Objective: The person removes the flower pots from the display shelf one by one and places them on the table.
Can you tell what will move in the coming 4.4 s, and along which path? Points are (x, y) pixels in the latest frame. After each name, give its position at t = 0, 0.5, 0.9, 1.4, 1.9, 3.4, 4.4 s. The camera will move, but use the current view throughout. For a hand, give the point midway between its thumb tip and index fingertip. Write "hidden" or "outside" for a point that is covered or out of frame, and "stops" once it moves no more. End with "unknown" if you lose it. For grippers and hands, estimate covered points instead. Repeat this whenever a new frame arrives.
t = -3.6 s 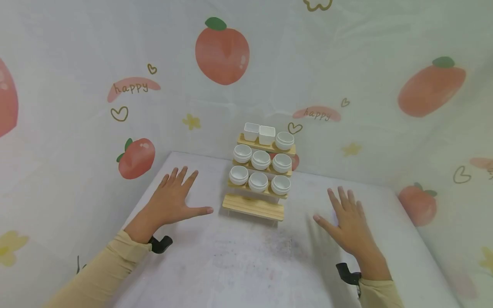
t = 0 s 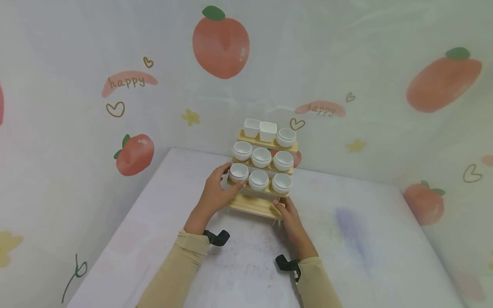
round white flower pot: (239, 173) (239, 173) (239, 173) (239, 173) (238, 175) (234, 174) (218, 170)
left hand: (236, 173) (234, 174) (235, 175) (235, 175) (235, 176) (231, 176) (215, 173)

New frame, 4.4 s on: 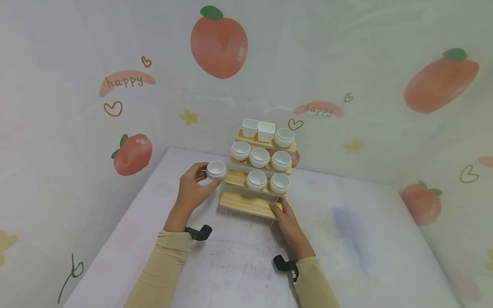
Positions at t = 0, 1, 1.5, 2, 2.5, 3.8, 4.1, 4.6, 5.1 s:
round white flower pot: (216, 170) (203, 170) (196, 171) (189, 173) (181, 176) (178, 182) stops
left hand: (213, 173) (200, 173) (192, 173) (185, 175) (177, 178) (173, 185) stops

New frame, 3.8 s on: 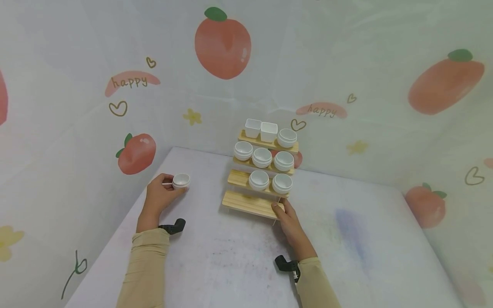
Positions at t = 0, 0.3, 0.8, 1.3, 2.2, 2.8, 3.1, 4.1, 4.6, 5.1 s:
left hand: (176, 184) (176, 185) (175, 186) (175, 184) (180, 176) (194, 175) (201, 175) (229, 180) (237, 182) (248, 186)

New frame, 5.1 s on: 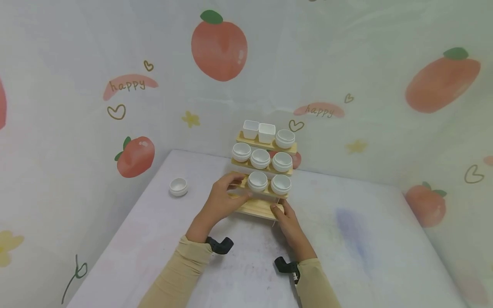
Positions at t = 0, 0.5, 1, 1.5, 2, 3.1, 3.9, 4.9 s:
round white flower pot: (257, 181) (257, 181) (258, 182) (259, 182) (254, 181) (237, 177) (219, 172) (211, 172)
left hand: (246, 187) (252, 186) (254, 184) (257, 183) (255, 183) (236, 179) (217, 174) (208, 173)

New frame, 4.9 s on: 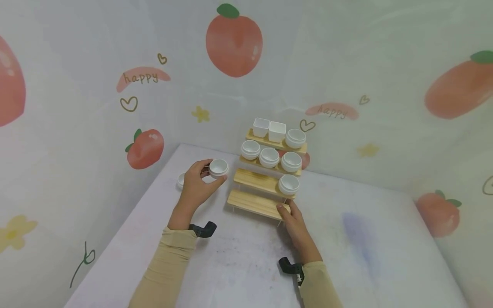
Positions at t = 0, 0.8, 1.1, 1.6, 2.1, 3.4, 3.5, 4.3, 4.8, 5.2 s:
round white flower pot: (219, 169) (217, 170) (216, 170) (214, 173) (213, 176) (212, 181) stops
left hand: (217, 170) (215, 170) (215, 171) (213, 174) (212, 178) (210, 183) stops

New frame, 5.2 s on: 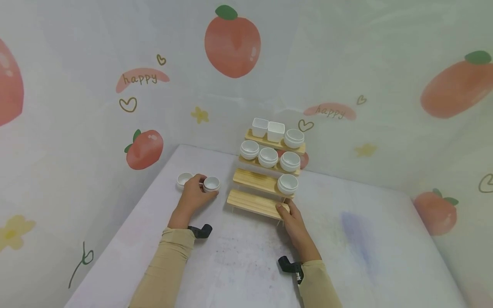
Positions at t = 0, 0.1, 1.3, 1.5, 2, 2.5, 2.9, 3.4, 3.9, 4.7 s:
left hand: (209, 187) (208, 186) (208, 181) (210, 178) (219, 175) (228, 177) (234, 181) (241, 183) (246, 185) (256, 188)

